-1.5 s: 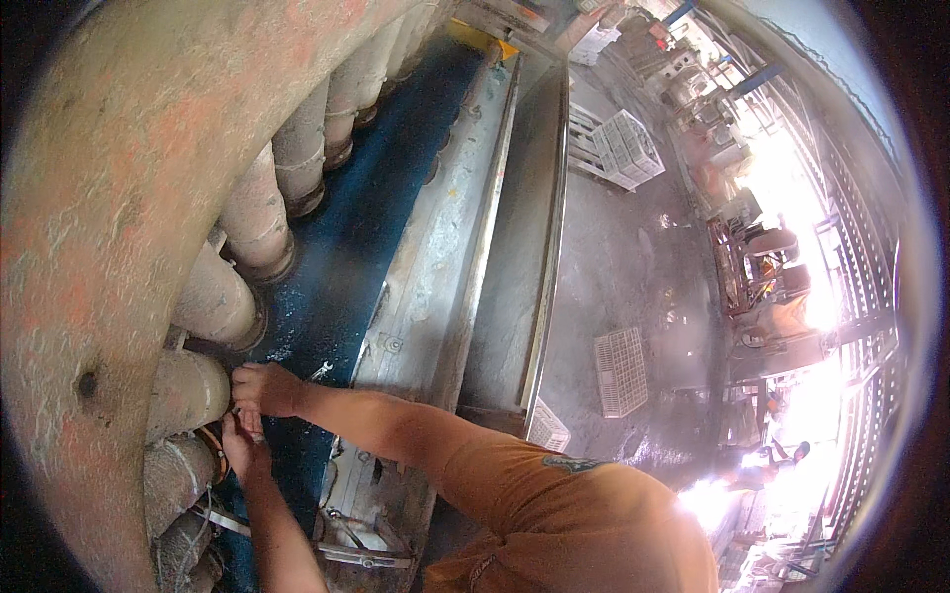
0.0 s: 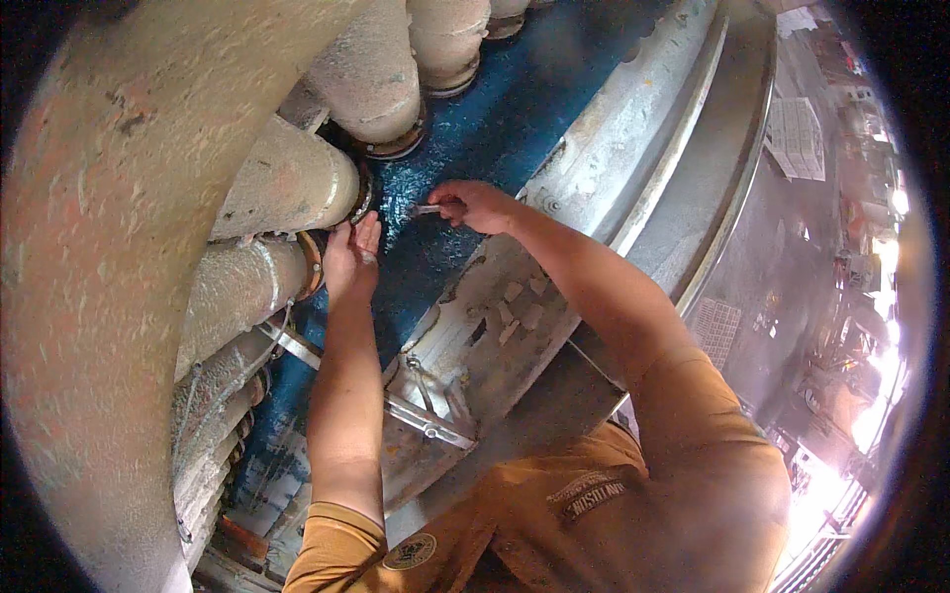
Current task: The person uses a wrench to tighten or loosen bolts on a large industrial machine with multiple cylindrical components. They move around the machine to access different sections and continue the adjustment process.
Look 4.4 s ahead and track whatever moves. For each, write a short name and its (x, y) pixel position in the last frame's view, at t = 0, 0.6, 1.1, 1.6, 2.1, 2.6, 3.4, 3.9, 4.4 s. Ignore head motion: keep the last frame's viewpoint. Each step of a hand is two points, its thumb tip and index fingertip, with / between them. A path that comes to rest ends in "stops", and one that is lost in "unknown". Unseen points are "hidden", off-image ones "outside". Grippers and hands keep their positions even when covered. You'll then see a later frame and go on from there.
small silver open-end wrench: (433, 209) (376, 206) (361, 234) (373, 208) (356, 229) (364, 212) (371, 215) (360, 216) (369, 216)
right hand: (439, 210)/(432, 205) (383, 200)/(377, 198) (364, 247)/(363, 251) (377, 205)/(383, 205) (361, 237)/(354, 242) (369, 209)/(379, 213) (381, 220)/(382, 227) (364, 210)/(379, 212) (378, 224)/(371, 240)

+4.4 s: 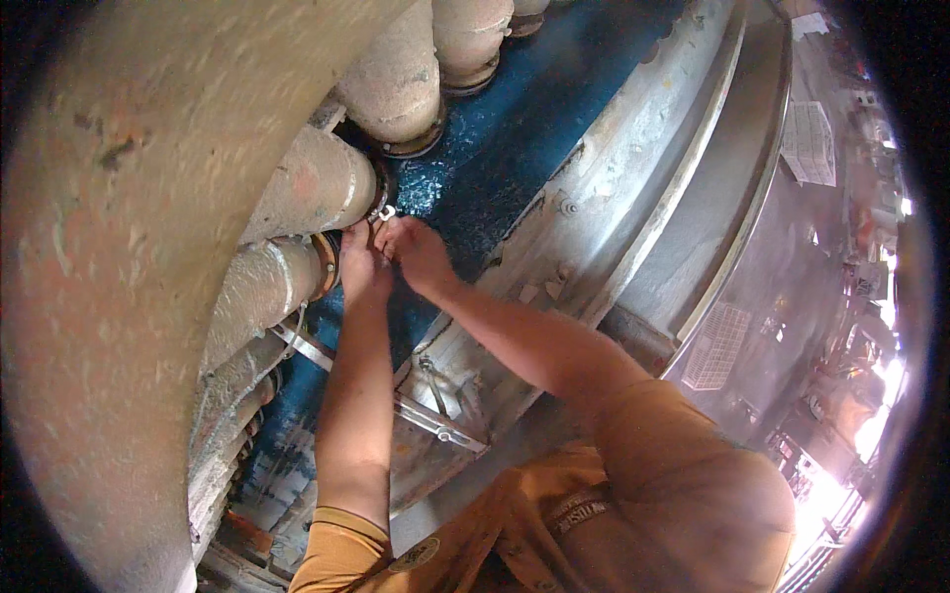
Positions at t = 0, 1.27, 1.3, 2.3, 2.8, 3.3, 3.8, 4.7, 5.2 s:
small silver open-end wrench: (386, 215) (380, 212) (379, 212) (375, 214) (388, 215) (372, 218) (387, 215) (364, 230) (383, 221)
right hand: (394, 224)/(387, 240) (382, 209)/(395, 215) (381, 209)/(395, 212) (377, 209)/(390, 216) (391, 226)/(392, 235) (373, 215)/(382, 230) (391, 218)/(393, 232) (368, 222)/(372, 231) (383, 229)/(389, 242)

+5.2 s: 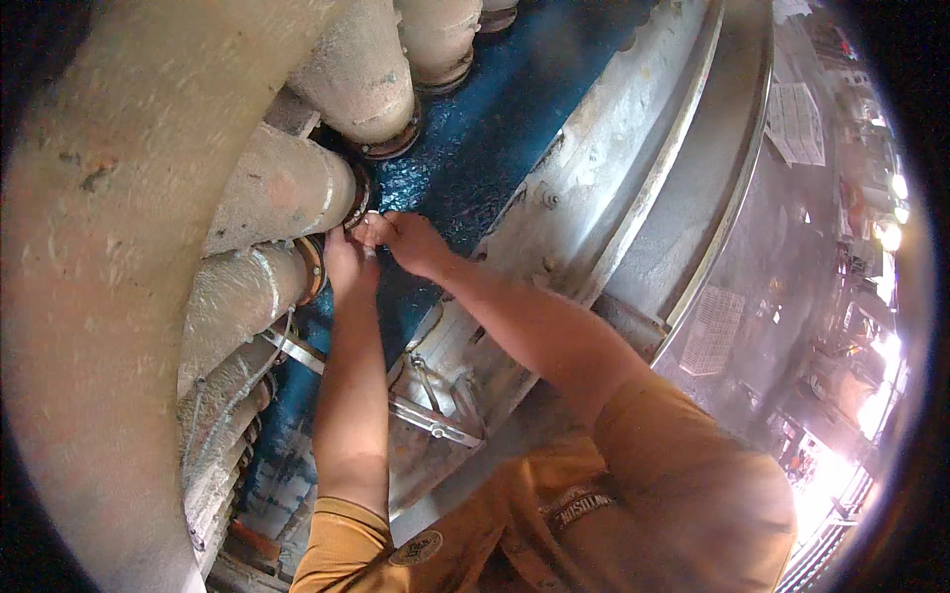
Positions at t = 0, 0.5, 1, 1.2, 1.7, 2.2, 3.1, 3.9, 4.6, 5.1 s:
small silver open-end wrench: (374, 218) (365, 217) (357, 223) (366, 217) (369, 213) (358, 223) (360, 212) (692, 192) stops
left hand: (341, 220)/(354, 206) (349, 213)/(358, 200) (338, 219)/(355, 207) (360, 211)/(350, 218) (336, 220)/(346, 205) (342, 215)/(348, 206) (345, 211)/(367, 202) (313, 202)/(330, 193) (315, 213)/(329, 202) (312, 214)/(336, 206)
right hand: (375, 226)/(382, 239) (370, 220)/(374, 221) (364, 213)/(371, 229) (364, 214)/(364, 232) (366, 212)/(376, 236) (365, 225)/(370, 221) (374, 219)/(375, 213) (693, 199)/(698, 192) stops

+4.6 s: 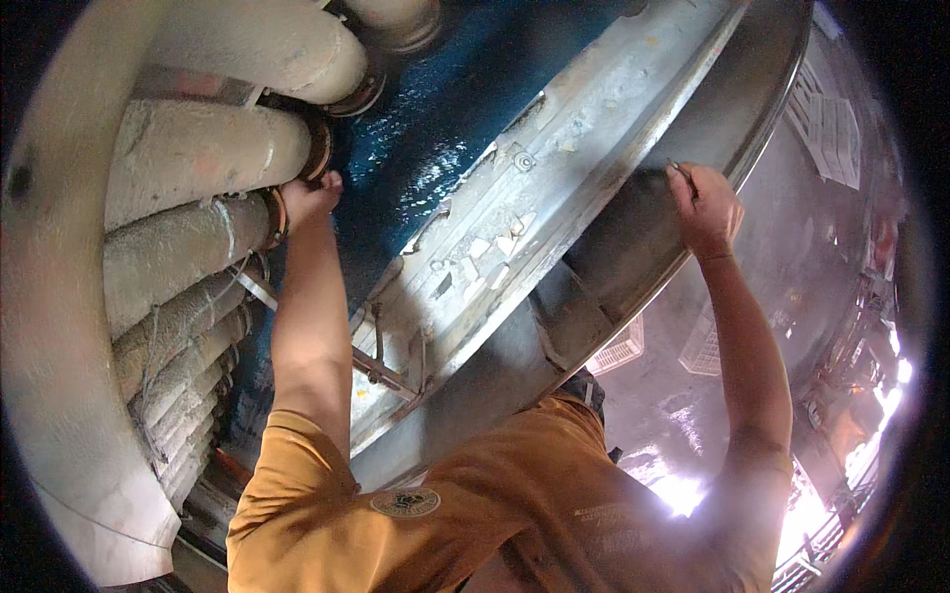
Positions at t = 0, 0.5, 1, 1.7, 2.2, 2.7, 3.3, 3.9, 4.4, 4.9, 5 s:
small silver open-end wrench: (674, 166) (679, 168) (421, 186) (333, 192) (339, 156) (342, 168) (339, 148) (329, 172) (328, 151) (341, 159) (339, 141)
left hand: (292, 164)/(306, 154) (288, 166)/(313, 157) (295, 172)/(316, 162) (309, 165)/(325, 170) (303, 163)/(317, 151) (307, 164)/(327, 155) (306, 162)/(324, 152) (306, 167)/(326, 164) (301, 166)/(317, 154) (302, 167)/(322, 157) (309, 159)/(327, 150)
right hand: (674, 171)/(683, 169) (677, 171)/(687, 169) (437, 197)/(438, 195) (327, 184)/(325, 185) (342, 164)/(348, 167) (340, 171)/(340, 182) (342, 150)/(352, 150) (333, 178)/(331, 186) (335, 154)/(340, 164) (343, 162)/(350, 163) (348, 138)/(357, 134)

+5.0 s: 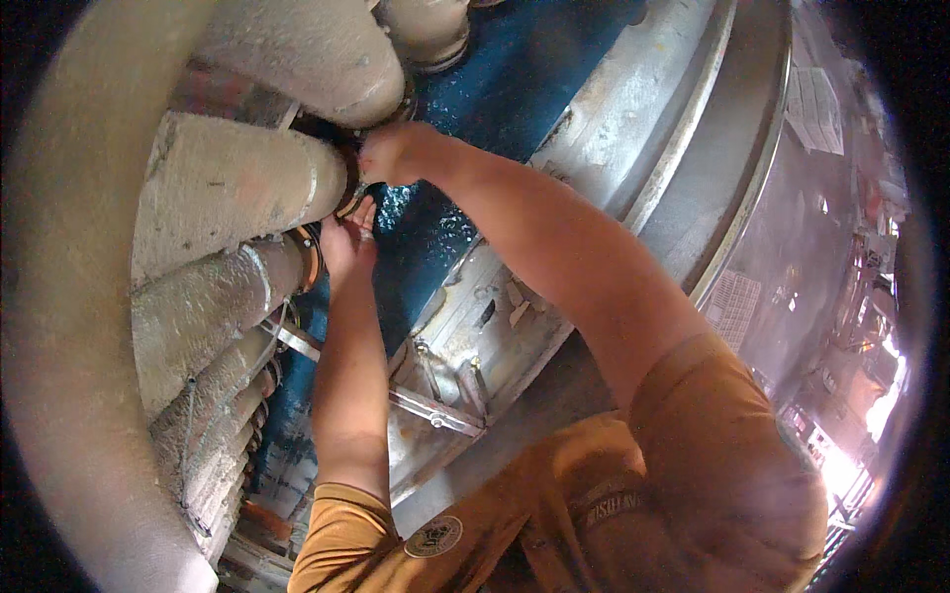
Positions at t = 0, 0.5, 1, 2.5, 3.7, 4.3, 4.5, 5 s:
small silver open-end wrench: (361, 178) (364, 212) (348, 175) (355, 174) (361, 210) (364, 215) (374, 175) (372, 212)
left hand: (326, 201)/(342, 189) (323, 205)/(351, 201) (317, 214)/(332, 200) (323, 207)/(337, 195) (321, 207)/(337, 194) (323, 212)/(346, 210) (325, 206)/(341, 195) (326, 207)/(342, 200)
right hand: (371, 174)/(378, 169) (363, 224)/(365, 219) (359, 180)/(369, 172) (373, 165)/(378, 164) (378, 216)/(378, 214) (375, 224)/(375, 222) (381, 166)/(395, 159) (385, 216)/(389, 219)

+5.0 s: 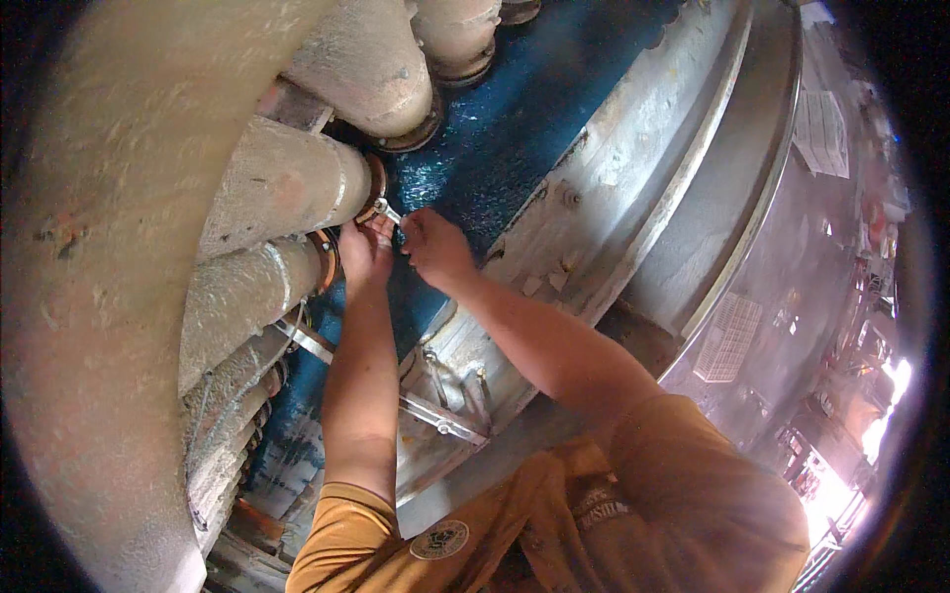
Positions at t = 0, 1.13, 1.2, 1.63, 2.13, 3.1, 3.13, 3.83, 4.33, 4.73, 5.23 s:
small silver open-end wrench: (393, 216) (461, 209) stops
right hand: (407, 222)/(410, 225) (378, 220)/(379, 203) (377, 220)/(381, 202) (373, 223)/(372, 203) (372, 212)/(376, 200) (372, 215)/(376, 208) (372, 215)/(377, 208) (378, 214)/(381, 205) (379, 212)/(381, 203) stops

